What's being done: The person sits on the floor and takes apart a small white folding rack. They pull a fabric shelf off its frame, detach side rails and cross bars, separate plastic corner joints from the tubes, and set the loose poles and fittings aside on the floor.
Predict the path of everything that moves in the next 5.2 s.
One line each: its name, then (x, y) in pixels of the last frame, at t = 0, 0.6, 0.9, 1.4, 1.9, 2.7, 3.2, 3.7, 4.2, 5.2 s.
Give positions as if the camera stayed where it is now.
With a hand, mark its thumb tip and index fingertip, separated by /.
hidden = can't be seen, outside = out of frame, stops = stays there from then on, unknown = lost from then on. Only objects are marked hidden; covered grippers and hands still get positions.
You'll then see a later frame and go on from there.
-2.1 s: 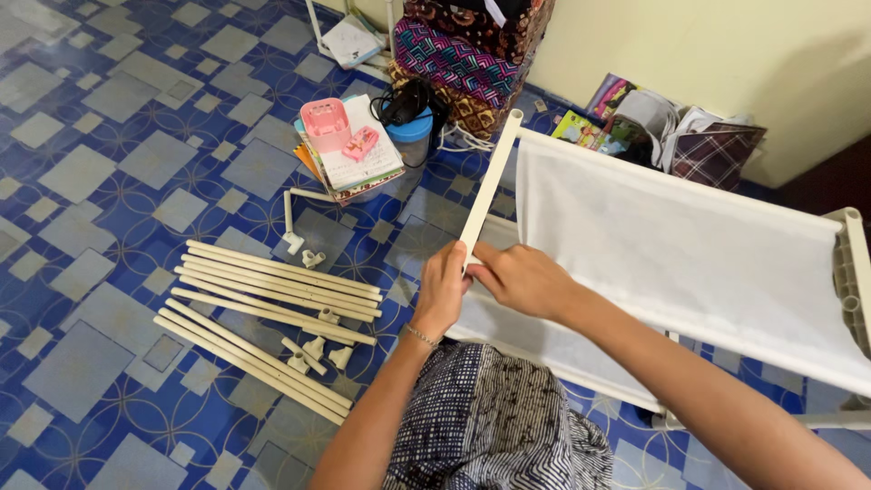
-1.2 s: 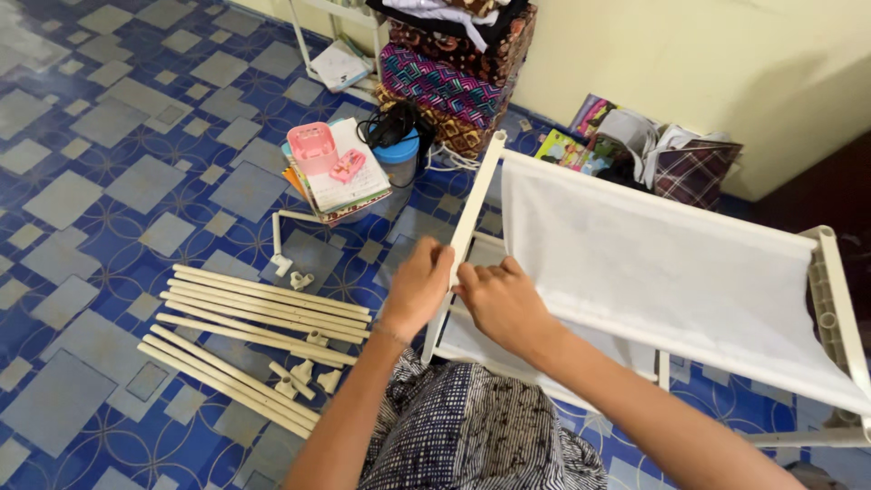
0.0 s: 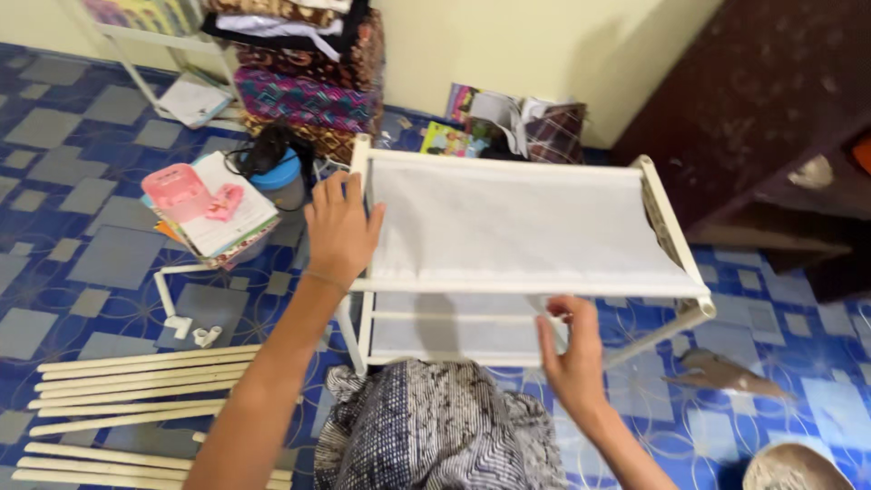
white plastic rack frame: (483, 299) (489, 319) (482, 319) (476, 335) (486, 320) (489, 330) (478, 322) (493, 316) (502, 308) (500, 284)
white fabric shelf sheet: (510, 225) (510, 225) (511, 229) (512, 232) (526, 232) (546, 245) (545, 216) (556, 252) (511, 230) (487, 217)
cream plastic pole: (531, 287) (531, 287) (536, 291) (540, 291) (549, 293) (566, 310) (578, 249) (557, 295) (487, 284) (505, 255)
left hand: (382, 207)/(358, 179) (393, 303)/(382, 286) (390, 302)/(387, 265) (365, 317)/(340, 264) (359, 290)/(357, 276) (371, 283)/(357, 271) (307, 285)/(299, 277) (337, 303)/(333, 295) (354, 288)/(347, 276) (567, 200)/(575, 157)
right hand: (540, 317)/(554, 299) (520, 328)/(529, 310) (396, 311)/(384, 284) (372, 317)/(367, 298) (377, 310)/(380, 296) (378, 302)/(391, 296) (442, 295)/(441, 289) (370, 285)/(385, 273) (376, 319)/(382, 305) (671, 237)/(681, 246)

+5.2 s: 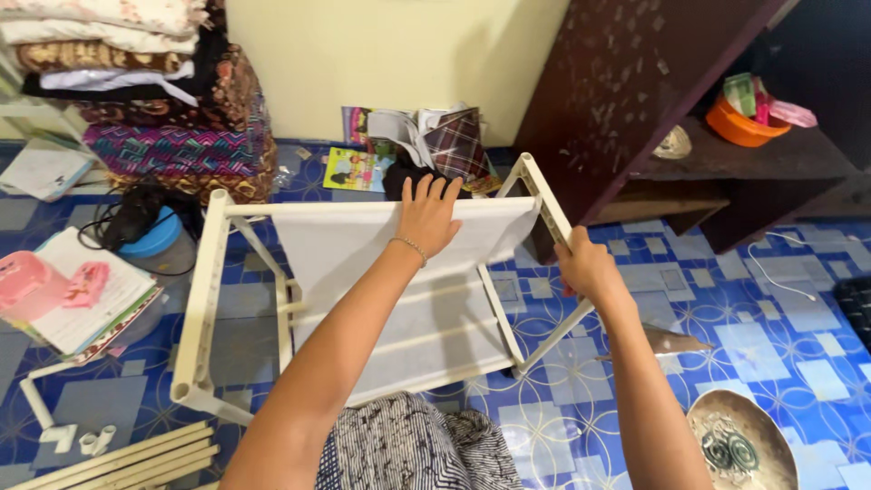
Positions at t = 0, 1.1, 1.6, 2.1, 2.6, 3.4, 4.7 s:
white plastic rack frame: (408, 320) (381, 343) (350, 343) (340, 344) (349, 333) stops
white fabric shelf sheet: (388, 252) (417, 271) (437, 246) (432, 262) (444, 255) (443, 245) (444, 259)
cream plastic pole: (408, 289) (403, 317) (407, 271) (393, 310) (390, 284) (411, 270) (420, 298)
cream plastic pole: (381, 207) (389, 219) (389, 223) (377, 226) (398, 227) (389, 217) (401, 221)
left hand: (459, 223)/(457, 180) (459, 238)/(460, 219) (241, 192)/(220, 184) (248, 208)/(246, 231) (258, 212)/(254, 239) (250, 208)/(247, 234) (251, 206)/(255, 228)
right hand: (559, 244)/(570, 250) (528, 236)/(532, 194) (302, 218)/(293, 194) (247, 222)/(255, 213) (255, 219)/(274, 224) (255, 221)/(264, 209) (249, 209)/(258, 218)

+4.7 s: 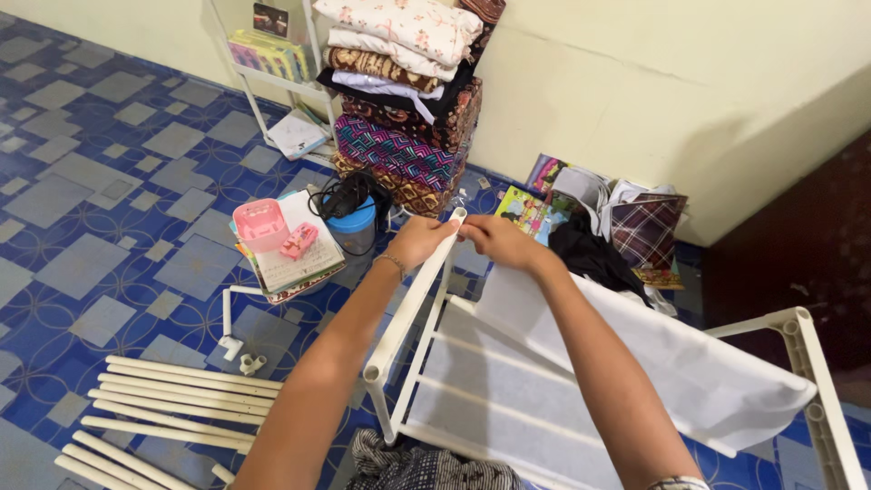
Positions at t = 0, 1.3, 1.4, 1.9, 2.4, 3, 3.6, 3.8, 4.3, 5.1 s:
white plastic rack frame: (524, 388) (543, 378) stops
white fabric shelf sheet: (640, 354) (541, 408) (531, 426) outside outside (442, 464) outside outside outside outside
cream plastic pole: (592, 381) (446, 482) outside outside outside outside outside hidden outside outside
cream plastic pole: (633, 308) (640, 387) (629, 403) outside outside (459, 423) (314, 443) outside outside outside
left hand: (456, 224)/(447, 243) (420, 289)/(460, 293) (419, 346)/(456, 338) (320, 416)/(344, 397) outside/(396, 471) (471, 399)/(481, 377) (407, 463)/(380, 426) (407, 486)/(380, 434) (375, 479)/(344, 440) (278, 483)/(242, 462)
right hand: (458, 228)/(458, 237) (713, 145)/(682, 176) (709, 172)/(676, 200) (493, 385)/(477, 377) (507, 406)/(475, 398) (534, 332)/(508, 312) (491, 468)/(493, 442) (506, 466)/(508, 445) (586, 433)/(584, 420) (498, 434)/(503, 414)

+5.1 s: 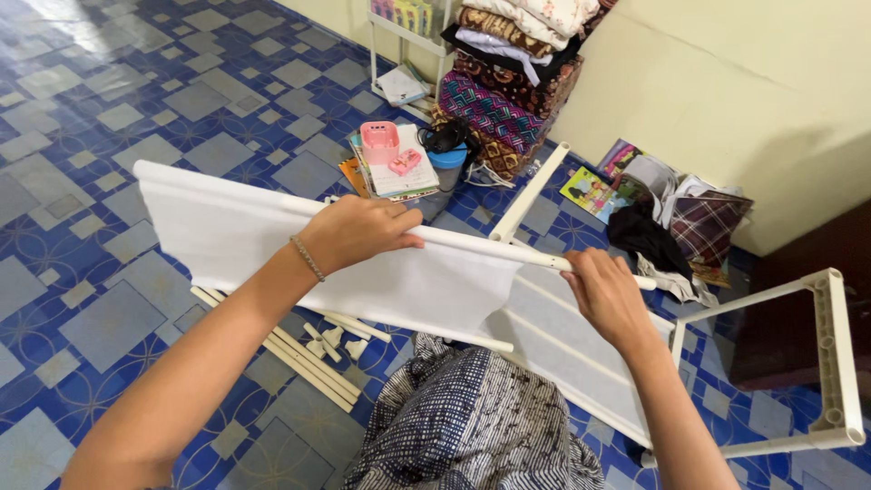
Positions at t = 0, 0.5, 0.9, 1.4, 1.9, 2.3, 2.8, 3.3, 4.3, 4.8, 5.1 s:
white fabric shelf sheet: (333, 265) (280, 258) (233, 279) (182, 292) (103, 351) (105, 374) (143, 364) (174, 341) (272, 232) (242, 268) (239, 270)
cream plastic pole: (435, 235) (439, 233) (452, 245) (425, 229) (284, 311) (279, 345) (291, 358) stops
cream plastic pole: (361, 316) (335, 295) (300, 310) (234, 300) (138, 333) (140, 358) (156, 365) (302, 321) (310, 203) (275, 211) (289, 226)
left hand: (419, 245)/(399, 226) (367, 228)/(352, 220) (310, 219)/(294, 220) (201, 206)/(185, 212) (100, 245)/(89, 257) (91, 276)/(84, 288) (180, 282)/(176, 279) (292, 321)/(286, 311) (417, 218)/(396, 198) (402, 229)/(381, 210) (373, 239)/(352, 222)
right hand: (562, 276)/(570, 262) (606, 276)/(608, 263) (578, 291)/(581, 279) (500, 318)/(499, 305) (337, 362)/(335, 347) (330, 369)/(313, 348) (309, 320)/(308, 303) (399, 235)/(398, 250) (508, 206)/(491, 187) (461, 230)/(466, 199) (460, 242)/(468, 225)

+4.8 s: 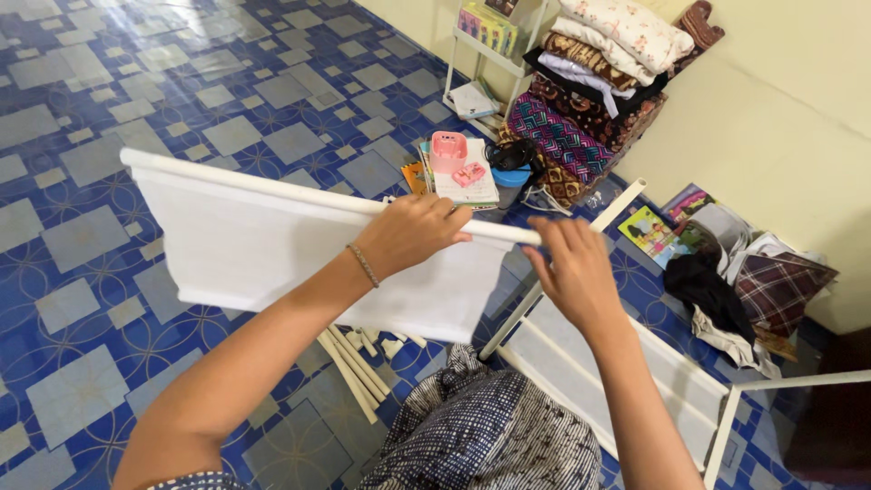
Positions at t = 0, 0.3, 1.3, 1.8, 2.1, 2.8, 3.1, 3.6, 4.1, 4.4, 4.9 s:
white fabric shelf sheet: (313, 252) (307, 253) (197, 230) (156, 295) (183, 276) (239, 361) (233, 354) (220, 354) stops
cream plastic pole: (338, 361) (338, 361) (338, 361) (338, 361) (338, 361) (338, 361) (338, 361) (338, 361) (315, 325) (302, 329) (305, 325)
cream plastic pole: (354, 204) (362, 220) (400, 238) (412, 235) (369, 245) (325, 303) (329, 312) stops
left hand: (465, 242)/(449, 220) (435, 247)/(418, 227) (273, 217)/(251, 208) (176, 201)/(159, 209) (86, 234)/(99, 250) (171, 339)/(103, 344) (304, 390)/(265, 358) (286, 435)/(268, 385) (354, 398)/(348, 359) (353, 400)/(344, 365) (356, 395)/(345, 358)
right hand: (525, 253)/(535, 224) (520, 264)/(532, 250) (564, 282)/(572, 270) (529, 296)/(536, 286) (474, 317)/(478, 312) (388, 358)/(396, 364) (383, 372)/(386, 362) (376, 385)/(380, 374) (385, 380)/(387, 377) (384, 380)/(384, 369) (393, 398)/(376, 379)

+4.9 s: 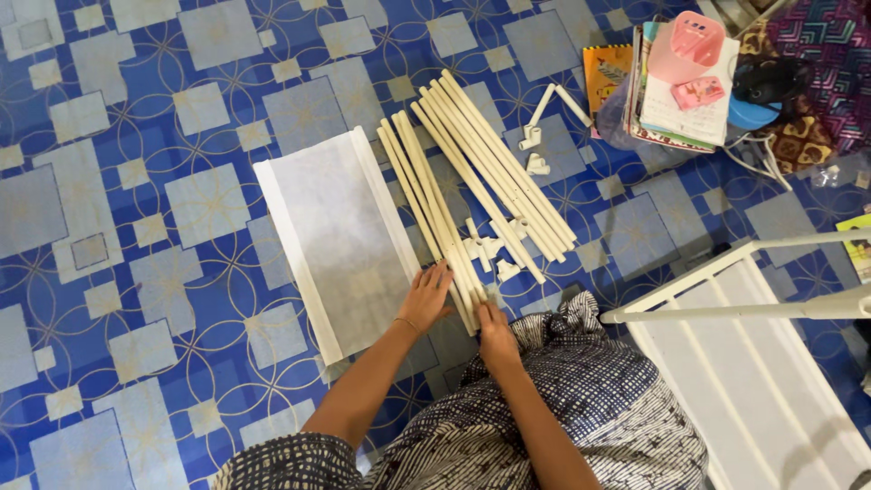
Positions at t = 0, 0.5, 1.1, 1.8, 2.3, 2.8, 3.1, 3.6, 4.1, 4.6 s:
white plastic rack frame: (742, 367) (742, 367) (742, 367) (757, 390) (760, 370) (812, 322) (803, 303) (764, 306) (735, 306) (754, 305)
cream plastic pole: (427, 231) (463, 228) stops
cream plastic pole: (446, 218) (477, 215) stops
left hand: (450, 310)/(451, 271) (453, 300)/(453, 260) (681, 256)/(682, 217) (834, 267)/(785, 226) (868, 269)/(849, 230) (828, 404)/outside (816, 427)/(842, 407) (744, 369)/(762, 357) (730, 337)/(724, 334) (855, 485)/outside
right hand: (488, 333)/(477, 308) (515, 330)/(524, 300) outside outside outside outside outside (842, 431)/(844, 397) outside outside

